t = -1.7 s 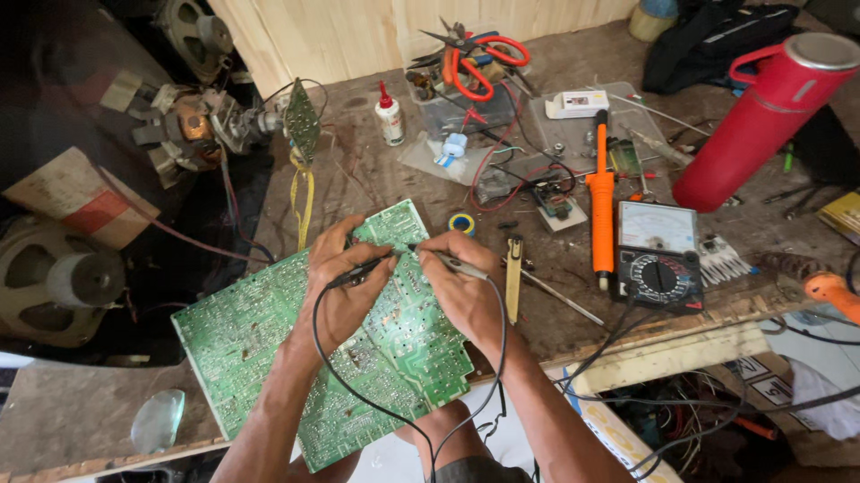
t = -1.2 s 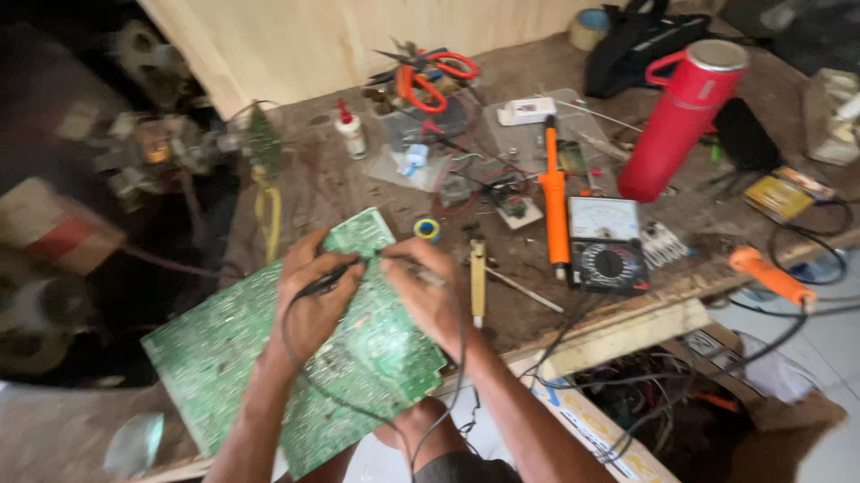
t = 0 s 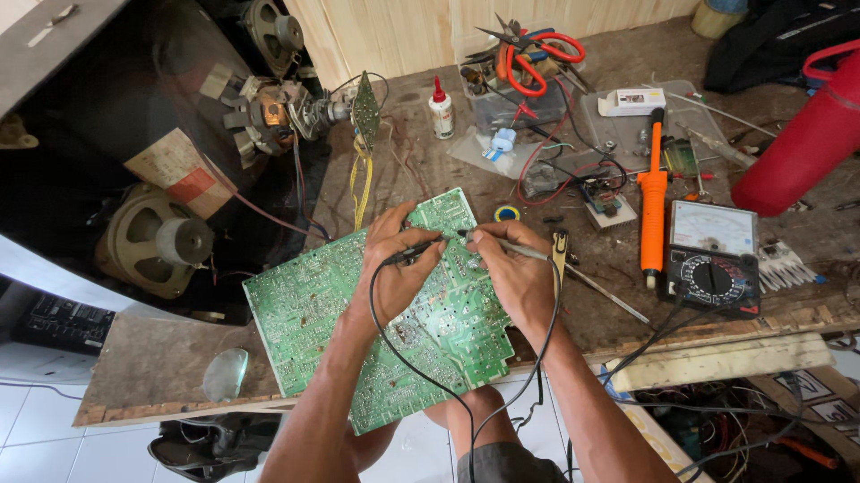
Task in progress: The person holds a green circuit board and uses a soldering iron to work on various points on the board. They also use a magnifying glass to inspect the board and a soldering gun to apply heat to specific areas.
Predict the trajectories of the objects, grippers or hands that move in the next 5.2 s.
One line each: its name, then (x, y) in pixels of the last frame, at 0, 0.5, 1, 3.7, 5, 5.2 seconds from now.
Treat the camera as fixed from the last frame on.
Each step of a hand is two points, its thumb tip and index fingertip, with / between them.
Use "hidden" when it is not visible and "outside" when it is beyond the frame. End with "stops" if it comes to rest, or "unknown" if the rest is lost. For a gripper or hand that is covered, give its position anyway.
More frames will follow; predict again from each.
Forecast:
black multimeter probe: (410, 252) (411, 253) (409, 252) outside (372, 324) (375, 320)
grey multimeter probe: (512, 246) (510, 246) (510, 244) (552, 290) (450, 274) (438, 276)
left hand: (442, 253)/(440, 242) (442, 252)/(441, 242) (442, 254)/(439, 244) (307, 479)/(305, 454) (391, 307)/(384, 295) (392, 310)/(385, 298)
right hand: (479, 242)/(475, 239) (478, 243)/(474, 238) (479, 241)/(475, 237) (545, 285)/(551, 254) (428, 278)/(424, 270) (415, 283)/(414, 276)

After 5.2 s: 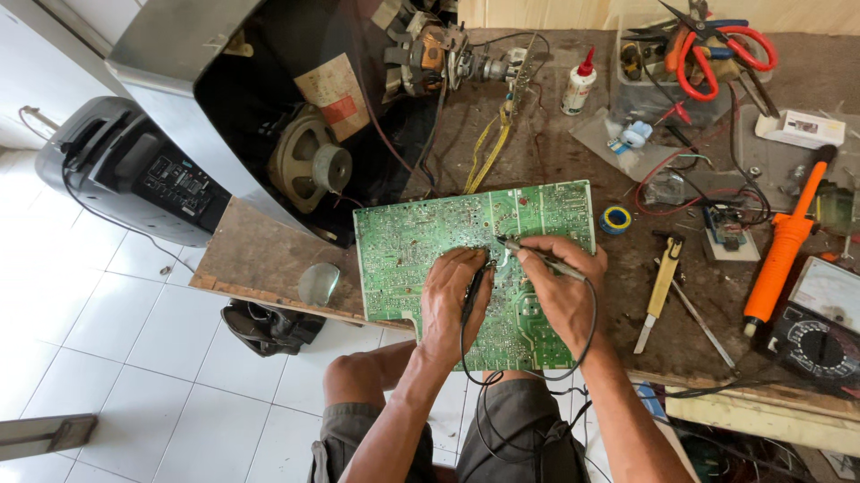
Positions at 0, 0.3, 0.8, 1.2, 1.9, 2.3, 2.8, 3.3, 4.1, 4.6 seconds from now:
black multimeter probe: (476, 283) (476, 283) (476, 288) (480, 284) (470, 283) (469, 281) (469, 282) (465, 285) (470, 283) (466, 268)
left hand: (494, 278)/(490, 265) (494, 279)/(490, 265) (495, 280)/(492, 267) (494, 281)/(494, 263) (491, 277)/(488, 262) (488, 276)/(485, 263) (487, 273)/(486, 261) (486, 274)/(487, 260) (488, 274)/(485, 262) (485, 262)/(480, 246)

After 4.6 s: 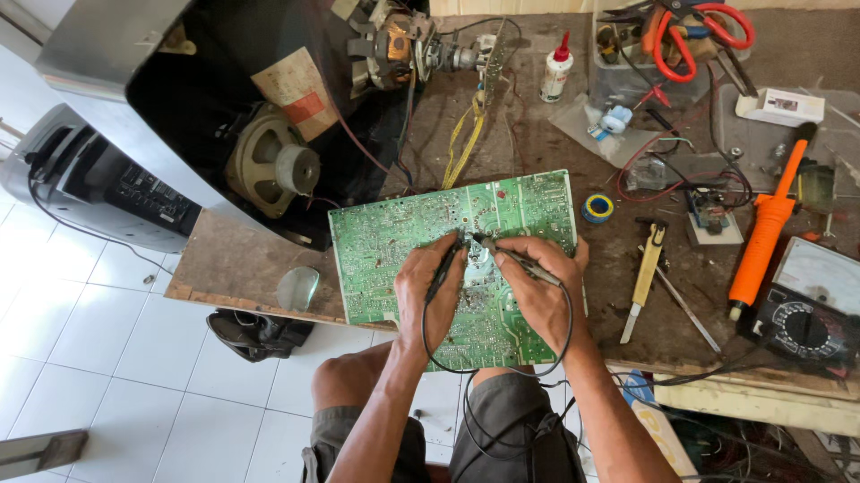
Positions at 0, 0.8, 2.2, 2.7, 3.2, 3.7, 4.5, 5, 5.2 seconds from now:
black multimeter probe: (445, 266) (446, 267) (437, 273) (430, 271) (428, 269) (426, 271) (428, 273) (414, 305) (412, 312)
grey multimeter probe: (524, 264) (526, 264) (524, 263) (530, 251) (528, 246) (520, 246) (521, 251) (532, 263) (521, 274)
left hand: (464, 259)/(457, 242) (465, 259)/(464, 245) (454, 267)/(448, 250) (447, 264)/(440, 248) (446, 260)/(439, 245) (445, 260)/(438, 248) (445, 261)/(438, 249) (435, 294)/(426, 280) (433, 300)/(424, 288)

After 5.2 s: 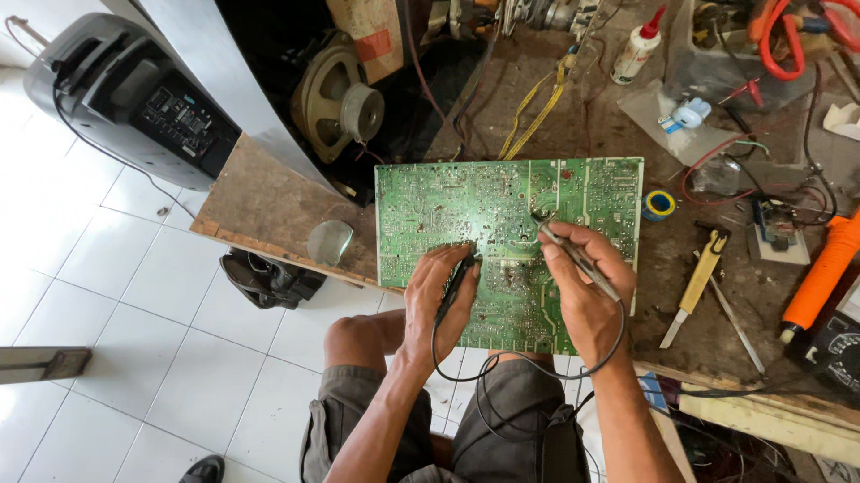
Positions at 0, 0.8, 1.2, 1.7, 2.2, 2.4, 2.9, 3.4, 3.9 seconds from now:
black multimeter probe: (456, 282) (458, 287) (487, 293) (488, 290) (494, 289) (498, 288) (503, 285) (512, 289) (505, 284)
grey multimeter probe: (580, 259) (595, 281) (586, 288) (588, 287) (587, 278) (587, 279) (586, 282) (593, 284) (582, 284)
left hand: (479, 273)/(472, 259) (483, 275)/(475, 261) (512, 283)/(507, 266) (516, 281)/(510, 264) (519, 280)/(516, 262) (523, 281)/(520, 264) (524, 277)/(522, 261) (535, 282)/(535, 265) (524, 281)/(526, 262)
right hand: (551, 255)/(553, 236) (565, 273)/(571, 255) (559, 281)/(564, 266) (562, 280)/(566, 264) (561, 269)/(561, 258) (562, 271)/(561, 261) (560, 271)/(559, 261) (566, 272)/(565, 263) (559, 273)/(557, 262)

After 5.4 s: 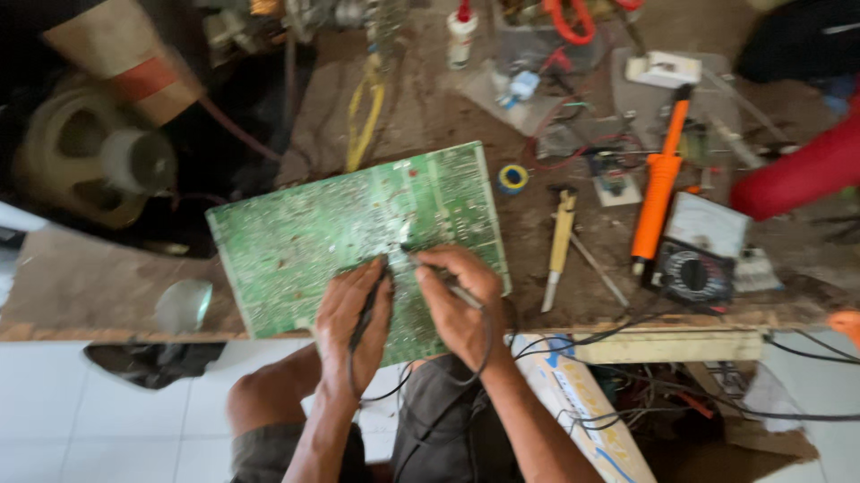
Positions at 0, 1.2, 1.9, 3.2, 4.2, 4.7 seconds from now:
black multimeter probe: (368, 303) (363, 299) (362, 299) (356, 286) (352, 273) (346, 255)
grey multimeter probe: (449, 280) (449, 279) (446, 283) (449, 285) (440, 292) (436, 295)
left hand: (391, 291)/(386, 275) (381, 286)/(375, 271) (380, 284)/(376, 266) (381, 276)/(376, 260) (384, 268)/(390, 254) (381, 257)/(388, 246)
right hand: (424, 277)/(420, 267) (424, 279)/(420, 269) (422, 278)/(417, 268) (425, 280)/(424, 268) (422, 289)/(416, 276) (417, 295)/(413, 281)

